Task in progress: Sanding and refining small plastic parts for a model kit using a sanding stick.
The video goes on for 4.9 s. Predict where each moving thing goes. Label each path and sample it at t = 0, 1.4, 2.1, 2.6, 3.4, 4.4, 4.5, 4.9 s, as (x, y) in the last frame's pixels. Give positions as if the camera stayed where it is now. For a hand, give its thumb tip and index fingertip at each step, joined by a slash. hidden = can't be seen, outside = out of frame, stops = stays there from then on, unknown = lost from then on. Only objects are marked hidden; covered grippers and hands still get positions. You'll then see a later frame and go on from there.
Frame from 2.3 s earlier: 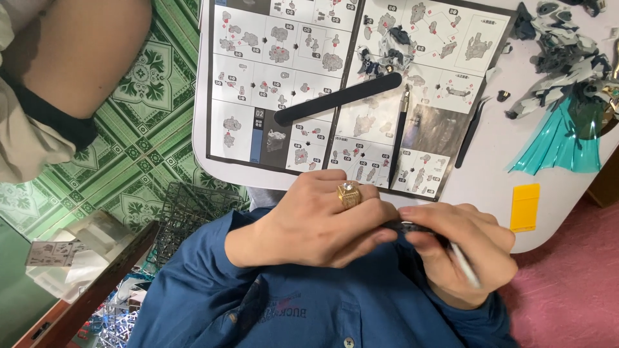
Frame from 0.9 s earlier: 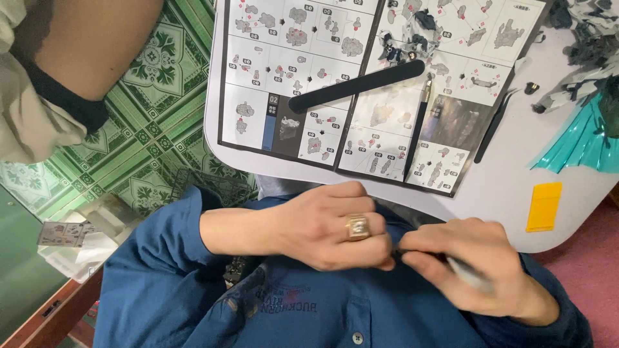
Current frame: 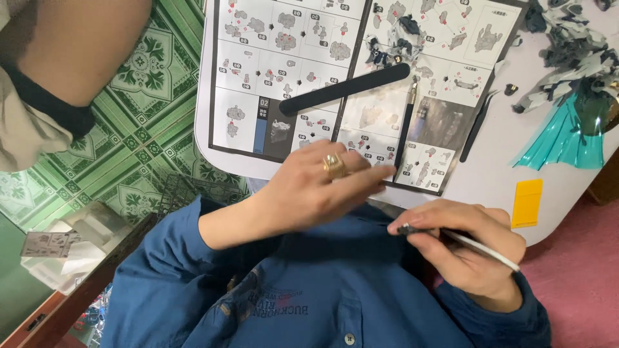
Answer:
small dark grey and white model part: (406, 229) (411, 223) (411, 221) (414, 221) (390, 189) (381, 191) (381, 189) (369, 186)
grey and white sanding stick: (469, 244) (468, 236) (474, 237) (475, 250) (432, 217) (399, 212) (398, 212) (379, 207)
left hand: (380, 183)/(388, 162) (387, 228)/(393, 215) (388, 224)/(395, 210) (398, 224)/(402, 211) (369, 190)/(386, 181) (371, 188)/(374, 191) (372, 186)/(372, 188) (359, 184)/(366, 191)
right hand: (407, 237)/(414, 223) (410, 232)/(421, 213) (414, 230)/(422, 211) (404, 227)/(420, 212) (389, 184)/(389, 180) (383, 189)/(380, 184) (383, 187)/(381, 185) (368, 187)/(366, 182)

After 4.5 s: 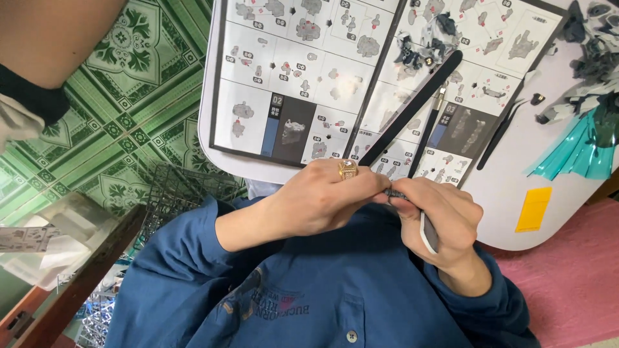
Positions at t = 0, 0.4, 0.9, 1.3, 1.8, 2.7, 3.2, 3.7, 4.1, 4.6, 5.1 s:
small dark grey and white model part: (393, 193) (378, 189) (377, 156) (475, 246) (486, 208) outside hidden hidden hidden hidden hidden
grey and white sanding stick: (427, 224) (406, 219) (470, 148) (485, 189) stops
black hobby knife: (428, 130) (428, 130) (428, 130) (428, 130) (545, 296) outside hidden hidden hidden hidden hidden
model kit instruction booklet: (377, 75) (377, 75) (377, 75) (377, 75) (377, 75) (352, 70) (346, 69) (347, 155) stops
left hand: (383, 190)/(383, 192) (369, 187)/(374, 194) (350, 161)/(366, 155) (413, 249)/(446, 241) (440, 214)/(452, 204) unknown
right hand: (394, 191)/(391, 188) (377, 190)/(375, 184) (428, 135)/(467, 106) (403, 162)/(402, 138) (522, 270)/(537, 230) unknown

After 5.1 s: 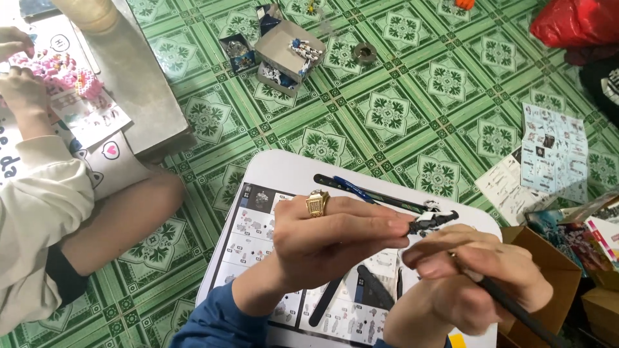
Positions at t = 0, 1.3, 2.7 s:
small dark grey and white model part: (431, 222) (439, 234) (439, 237)
black hobby knife: (503, 300) (486, 304) (486, 306)
left hand: (397, 241)/(396, 233) (408, 262)/(405, 255) (405, 260)/(405, 256)
right hand: (479, 291)/(473, 257) (467, 295)/(473, 265) (470, 293)/(464, 266)

